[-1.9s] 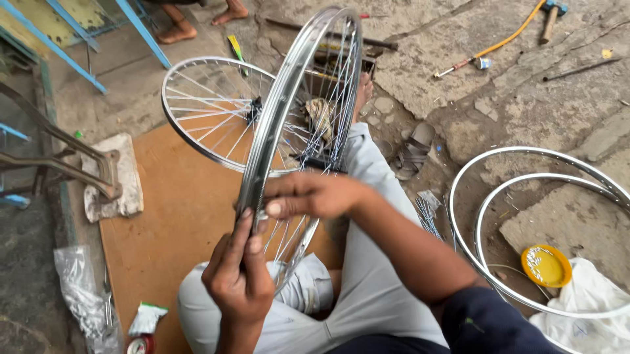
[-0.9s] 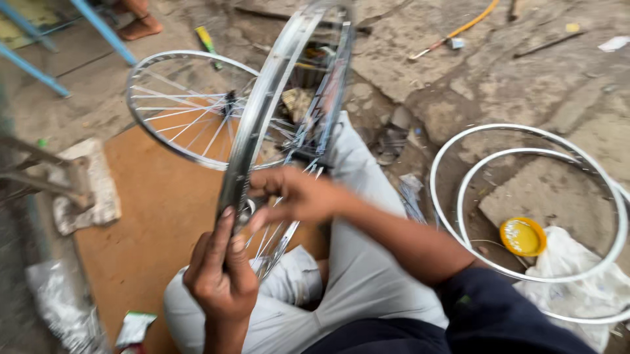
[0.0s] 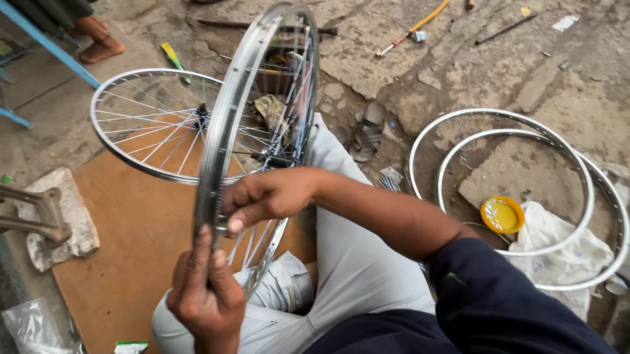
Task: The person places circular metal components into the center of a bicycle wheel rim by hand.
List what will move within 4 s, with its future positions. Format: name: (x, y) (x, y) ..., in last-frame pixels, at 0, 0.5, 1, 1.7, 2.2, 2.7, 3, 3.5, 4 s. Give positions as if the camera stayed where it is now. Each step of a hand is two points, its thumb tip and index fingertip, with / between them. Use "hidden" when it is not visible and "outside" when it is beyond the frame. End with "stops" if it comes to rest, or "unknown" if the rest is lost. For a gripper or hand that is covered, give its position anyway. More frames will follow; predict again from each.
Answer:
chrome spoked bicycle wheel with black hub: (271, 157) (268, 156) (258, 155) (221, 169) (224, 162) (237, 155) (232, 145) (253, 157) (263, 154)
round silver ring-shaped spoke wrench: (222, 224) (214, 219) (188, 222) (148, 221) (181, 214) (265, 187) (261, 147) (190, 211) (184, 219)
left hand: (214, 249)/(202, 226) (208, 242)/(193, 218) (171, 249)/(162, 225) (137, 256)/(124, 232) (181, 260)/(157, 239) (255, 244)/(222, 228) (217, 242)/(194, 211) (175, 260)/(157, 231) (174, 259)/(158, 236)
right hand: (230, 229)/(226, 229) (219, 236)/(213, 225) (202, 226)/(193, 223) (147, 248)/(132, 222) (180, 235)/(182, 204) (251, 196)/(253, 172) (254, 157)/(252, 144) (210, 218)/(199, 211) (176, 235)/(167, 203)

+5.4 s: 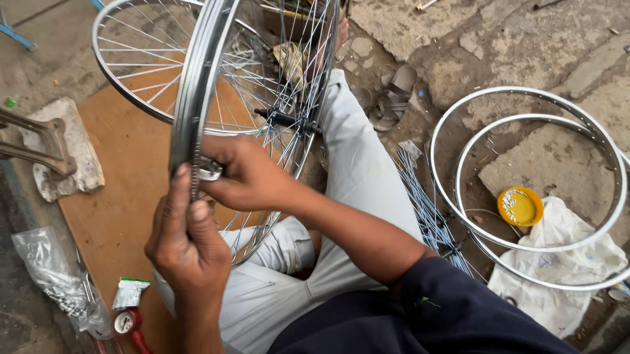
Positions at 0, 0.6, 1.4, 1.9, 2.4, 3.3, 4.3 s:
chrome spoked bicycle wheel with black hub: (276, 118) (261, 113) (263, 105) (255, 89) (250, 108) (269, 113) (284, 123)
round silver ring-shaped spoke wrench: (208, 170) (219, 170) (238, 154) (243, 161) (249, 167) (223, 161) hidden
left hand: (198, 202)/(184, 175) (205, 201)/(191, 170) (218, 195)/(204, 164) (237, 199)/(216, 166) (232, 203)/(212, 175) (209, 197)/(194, 164) (237, 200)/(223, 169)
right hand: (207, 187)/(180, 160) (206, 180)/(189, 149) (231, 168)/(213, 150) (226, 162)/(243, 145) (220, 165)/(217, 146) (200, 186)/(192, 152) (232, 187)/(218, 168)

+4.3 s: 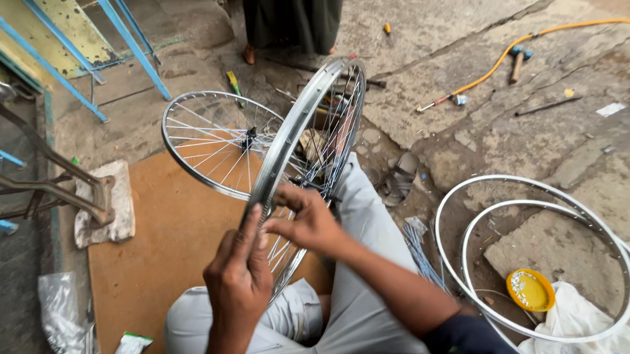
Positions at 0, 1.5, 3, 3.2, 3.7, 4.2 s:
chrome spoked bicycle wheel with black hub: (310, 177) (319, 177) (304, 170) (296, 179) (296, 185) (286, 203)
round silver ring-shaped spoke wrench: hidden (258, 220) (257, 214) (253, 203) (268, 268) hidden
left hand: (264, 234)/(259, 207) (251, 244)/(246, 222) (243, 241)/(238, 213) (240, 241)/(227, 214) (218, 243)/(204, 211) (209, 237)/(199, 214)
right hand: (258, 229)/(250, 211) (265, 244)/(258, 214) (256, 233)/(243, 222) (258, 210)/(252, 190) (240, 214)/(237, 200) (329, 282)/(318, 278)

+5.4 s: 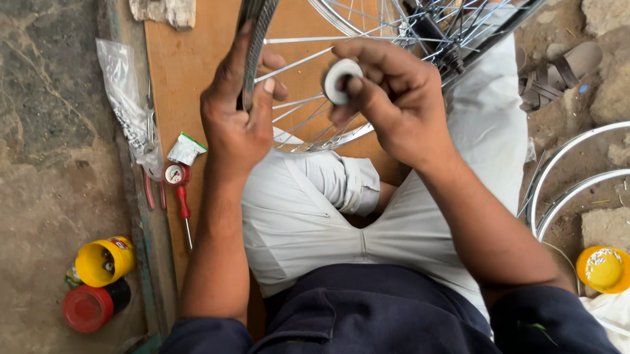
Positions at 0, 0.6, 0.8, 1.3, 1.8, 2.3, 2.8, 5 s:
chrome spoked bicycle wheel with black hub: (404, 34) (418, 27) (427, 23) (445, 32) (501, 31) (502, 26) (517, 8) hidden
round silver ring-shaped spoke wrench: (344, 82) (367, 52) (384, 47) (370, 25) (403, 43) (434, 60) hidden (354, 81)
left hand: (267, 76)/(250, 32) (279, 92)/(263, 47) (283, 97)/(270, 53) (302, 114)/(298, 64) (404, 181)/(405, 137) (406, 175)/(404, 126) (396, 130)/(400, 66) unknown
right hand: (353, 91)/(349, 73) (354, 83)/(377, 23) (359, 79)/(398, 17) (353, 58)/(376, 4) (400, 108)/(405, 85) (458, 73)/(442, 48) (422, 64)/(404, 57) (342, 97)/(326, 72)

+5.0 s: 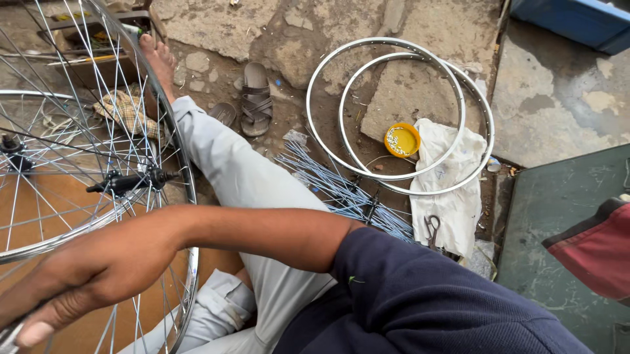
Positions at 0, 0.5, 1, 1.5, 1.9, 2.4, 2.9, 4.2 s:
chrome spoked bicycle wheel with black hub: hidden (118, 168) (90, 163) (74, 177) (114, 173) (89, 167) (75, 180) (60, 177)
round silver ring-shaped spoke wrench: (10, 339) (50, 306) (34, 296) (39, 302) (55, 315) (61, 290) (37, 283) (68, 256)
right hand: (44, 334)/(4, 341) (96, 325)/(45, 299) (68, 311)/(24, 298) (72, 313)/(40, 296) (76, 313)/(48, 302) (80, 313)/(35, 299) (69, 301)/(34, 277) (90, 273)/(94, 257)

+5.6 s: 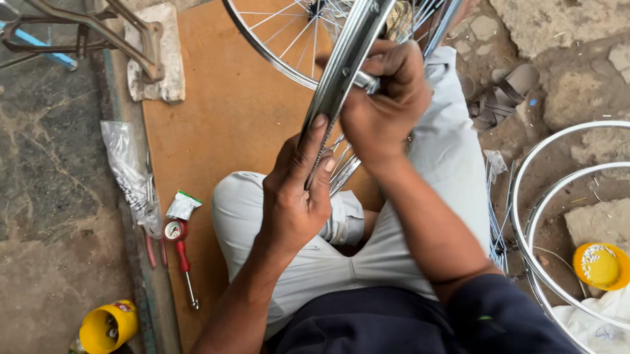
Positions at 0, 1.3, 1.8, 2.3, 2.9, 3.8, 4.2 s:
chrome spoked bicycle wheel with black hub: (379, 64) (371, 86) (354, 115) (375, 102) (405, 73) (409, 77) (410, 72)
round silver ring-shaped spoke wrench: (365, 82) (275, 97) (288, 112) (292, 112) (298, 113) (351, 127) hidden
left hand: (324, 158)/(314, 116) (254, 138)/(248, 93) (257, 153)/(254, 114) (261, 147)/(259, 107) (267, 154)/(264, 125) (340, 169)/(293, 122) (347, 172)/(301, 121)
right hand: (331, 66)/(359, 67) (282, 88)/(275, 74) (276, 106)/(300, 95) unknown

